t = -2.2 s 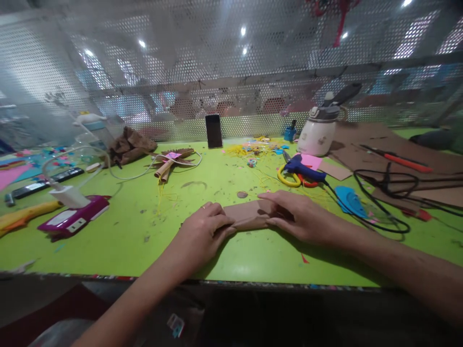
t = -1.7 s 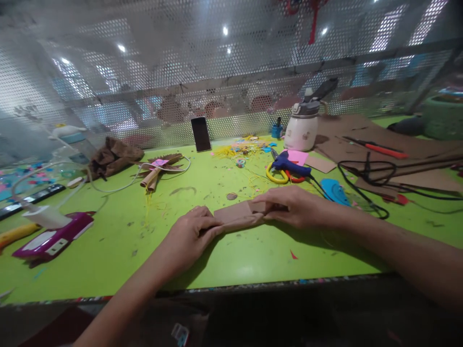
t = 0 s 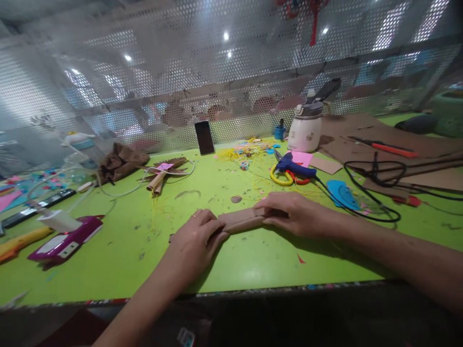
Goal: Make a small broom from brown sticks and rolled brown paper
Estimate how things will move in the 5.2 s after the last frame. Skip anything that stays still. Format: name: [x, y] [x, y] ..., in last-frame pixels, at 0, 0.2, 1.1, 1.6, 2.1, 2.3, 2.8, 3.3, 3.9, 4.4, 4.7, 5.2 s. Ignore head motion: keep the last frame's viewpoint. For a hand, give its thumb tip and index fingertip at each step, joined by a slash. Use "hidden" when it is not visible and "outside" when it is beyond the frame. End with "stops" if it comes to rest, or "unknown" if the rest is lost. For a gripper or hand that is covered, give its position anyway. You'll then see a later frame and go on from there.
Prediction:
folded brown paper strip: [235, 221] [236, 221] [235, 221] [236, 220] [238, 219] [238, 219] [242, 218] [245, 215] [246, 217] [246, 222] [244, 223] [242, 226]
yellow string: hidden hidden hidden hidden hidden hidden [154, 290] hidden hidden hidden hidden [155, 308]
left hand: [226, 232]/[225, 230] [225, 232]/[227, 228] [223, 226]/[225, 229] [222, 229]/[224, 229] [223, 224]/[229, 221] [229, 221]/[231, 214] [236, 220]/[232, 220] [235, 218]/[229, 220] [233, 222]/[231, 223] [232, 226]/[235, 225] stops
right hand: [267, 220]/[257, 215] [267, 219]/[257, 214] [264, 217]/[257, 219] [264, 217]/[255, 210] [261, 212]/[250, 201] [260, 212]/[249, 199] [260, 209]/[251, 200] [274, 189]/[264, 184] [266, 211]/[265, 212] [270, 214]/[266, 212] [263, 227]/[264, 222] [262, 228]/[267, 229]

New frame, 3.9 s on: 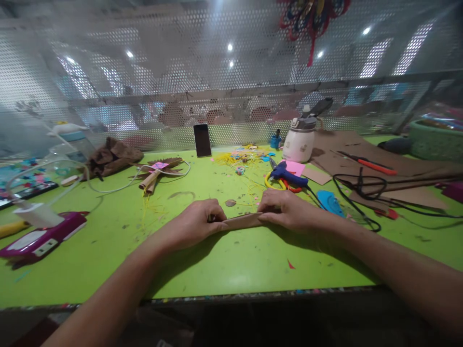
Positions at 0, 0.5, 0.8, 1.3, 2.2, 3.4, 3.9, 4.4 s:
folded brown paper strip: [240, 222] [239, 226] [238, 227] [236, 230] [231, 232] [236, 180] [234, 194] [232, 194]
yellow string: hidden hidden hidden [139, 313] [139, 306] hidden [165, 323] [162, 321]
left hand: [227, 226]/[225, 227] [226, 230]/[228, 229] [226, 229]/[228, 231] [225, 232]/[228, 230] [211, 227]/[218, 218] [232, 172]/[236, 173] [224, 174]/[230, 176] [220, 168]/[232, 170]
right hand: [260, 216]/[259, 218] [264, 220]/[260, 217] [256, 232]/[257, 228] [255, 233]/[260, 235] [254, 232]/[259, 235] [258, 211]/[251, 208] [263, 197]/[253, 195] [239, 201]/[229, 223]

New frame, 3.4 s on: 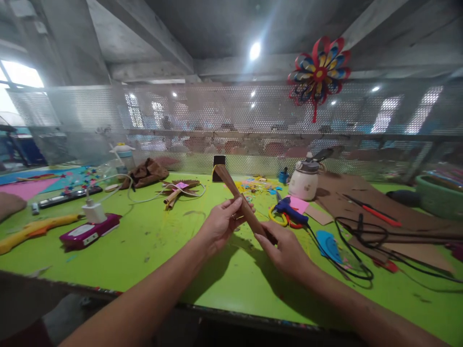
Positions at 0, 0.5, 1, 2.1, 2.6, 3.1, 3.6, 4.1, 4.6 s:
folded brown paper strip: [245, 207] [242, 218] [240, 217] [231, 208] [230, 206] [232, 212] [231, 222] stops
yellow string: hidden [172, 318] [174, 310] [225, 246] [211, 193] [221, 251] [227, 255] stops
left hand: [242, 200]/[246, 201] [236, 201]/[240, 203] [234, 196]/[243, 199] [225, 193]/[228, 195] [229, 194]/[232, 199] [230, 197]/[234, 200] [230, 197]/[234, 200] stops
right hand: [259, 236]/[254, 233] [265, 225]/[257, 222] [245, 224]/[235, 240] [231, 231]/[235, 240] [236, 229]/[234, 239] [232, 233]/[231, 237] [239, 227]/[242, 241] [248, 221]/[255, 228] [254, 213]/[253, 218]

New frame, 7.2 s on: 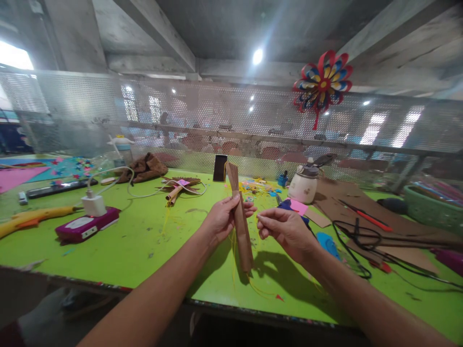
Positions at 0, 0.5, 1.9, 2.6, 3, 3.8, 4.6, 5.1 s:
folded brown paper strip: [241, 219] [240, 219] [250, 223] [252, 223] [249, 222] [246, 225] [246, 224] [246, 228]
blue hot glue gun: [289, 207] [289, 207] [289, 207] [289, 207] [289, 207] [285, 208] [298, 192] [289, 196]
yellow string: [234, 249] [235, 248] [238, 252] [238, 250] [240, 245] [237, 260] [239, 258] [243, 305]
left hand: [240, 198]/[246, 201] [241, 198]/[246, 201] [252, 200]/[253, 204] [251, 202]/[252, 204] [251, 200]/[250, 202] [250, 202]/[248, 204] [247, 201]/[245, 202] [249, 205]/[248, 205]
right hand: [261, 220]/[259, 218] [268, 212]/[270, 220] [244, 232]/[253, 249] [247, 232]/[254, 243] [256, 218]/[260, 236] [291, 217]/[290, 214] [302, 194]/[292, 209] [291, 200]/[286, 216]

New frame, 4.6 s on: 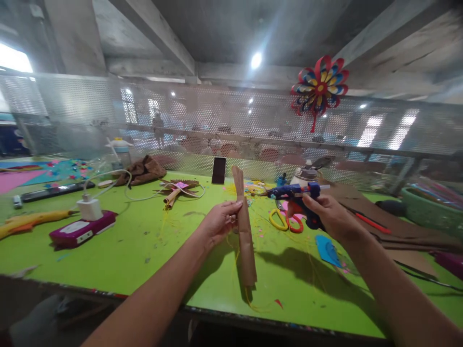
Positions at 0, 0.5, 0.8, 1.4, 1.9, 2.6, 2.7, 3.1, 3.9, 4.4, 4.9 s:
blue hot glue gun: [297, 195] [286, 199] stops
yellow string: [238, 262] [242, 311] stops
right hand: [301, 197]/[291, 212] [290, 203]/[285, 219] [290, 203]/[287, 221] [291, 202]/[288, 217] [289, 204]/[288, 220] [289, 203]/[290, 221] [289, 204]/[290, 222] [290, 203]/[289, 219] stops

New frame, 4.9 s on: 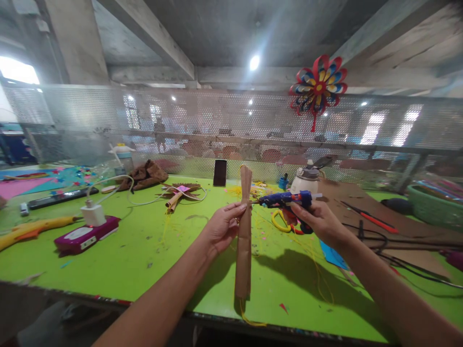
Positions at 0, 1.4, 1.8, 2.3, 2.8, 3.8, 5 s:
right hand: [290, 207]/[290, 221] [288, 209]/[290, 222] [288, 210]/[289, 222] [287, 210]/[289, 223] [287, 213]/[293, 229] stops

